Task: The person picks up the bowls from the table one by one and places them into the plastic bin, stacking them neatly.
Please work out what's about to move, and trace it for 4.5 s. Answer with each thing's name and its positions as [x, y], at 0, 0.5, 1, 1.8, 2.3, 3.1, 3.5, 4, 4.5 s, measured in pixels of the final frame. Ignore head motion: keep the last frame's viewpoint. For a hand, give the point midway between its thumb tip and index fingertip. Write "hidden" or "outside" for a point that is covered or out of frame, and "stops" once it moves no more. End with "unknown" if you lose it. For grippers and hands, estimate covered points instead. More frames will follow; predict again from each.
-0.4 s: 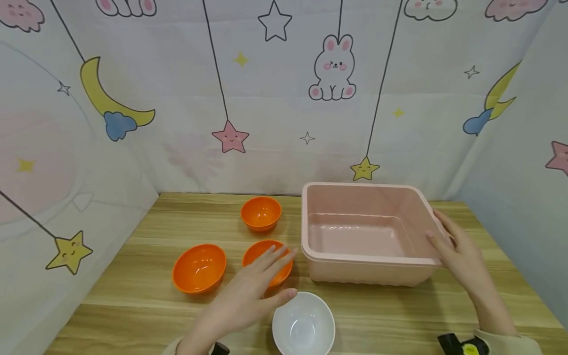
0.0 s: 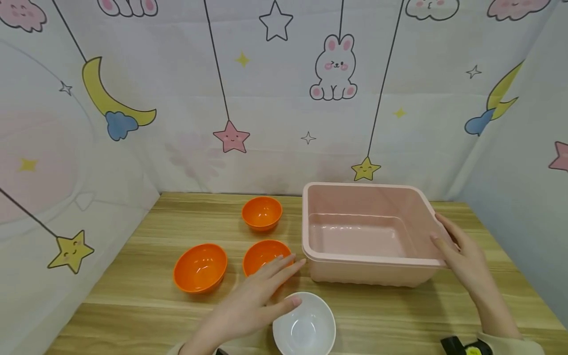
left hand: [298, 278] [303, 287] [306, 296] [309, 304] [312, 314] [317, 329] [317, 333] stops
right hand: [426, 222] [432, 225] [435, 229] [438, 233] stops

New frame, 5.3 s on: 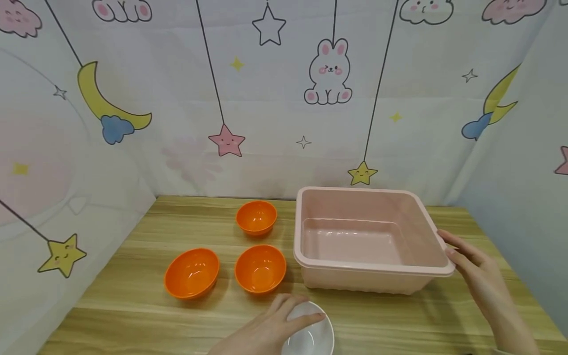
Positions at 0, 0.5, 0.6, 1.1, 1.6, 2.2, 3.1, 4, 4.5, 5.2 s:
white bowl: [304, 332] [310, 336] [312, 336] [319, 332] [330, 331] [342, 329] [352, 325] [364, 309] [373, 287] [374, 253]
left hand: [314, 341] [318, 344] [319, 344] [327, 345] [338, 344] [348, 342] [357, 334] [367, 322] [375, 299] [376, 264]

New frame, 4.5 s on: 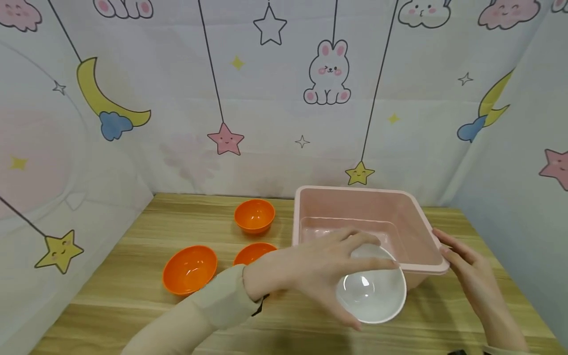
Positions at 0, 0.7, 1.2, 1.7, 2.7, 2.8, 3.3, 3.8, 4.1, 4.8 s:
white bowl: [370, 284] [372, 251] [372, 225] [375, 211] [385, 207] [386, 207] [389, 209] [387, 215] [386, 218] [383, 225]
left hand: [372, 295] [373, 261] [373, 232] [375, 216] [386, 211] [386, 211] [389, 213] [387, 218] [387, 221] [385, 228]

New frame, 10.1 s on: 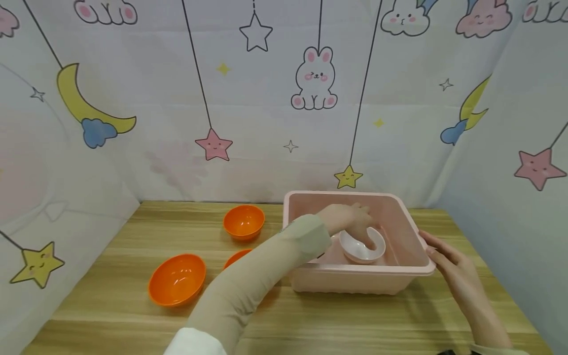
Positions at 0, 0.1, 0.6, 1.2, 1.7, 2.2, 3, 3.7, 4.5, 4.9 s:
left hand: [372, 238] [372, 238] [376, 240] [379, 240] [374, 245] [360, 247] [339, 246] [323, 246] [300, 248] [291, 252]

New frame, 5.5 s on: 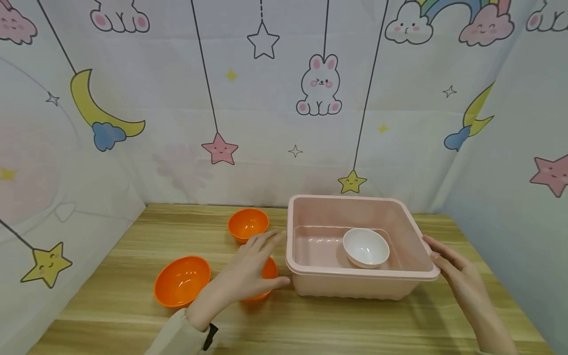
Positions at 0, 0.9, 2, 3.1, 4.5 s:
left hand: [283, 252] [273, 262] [268, 272] stops

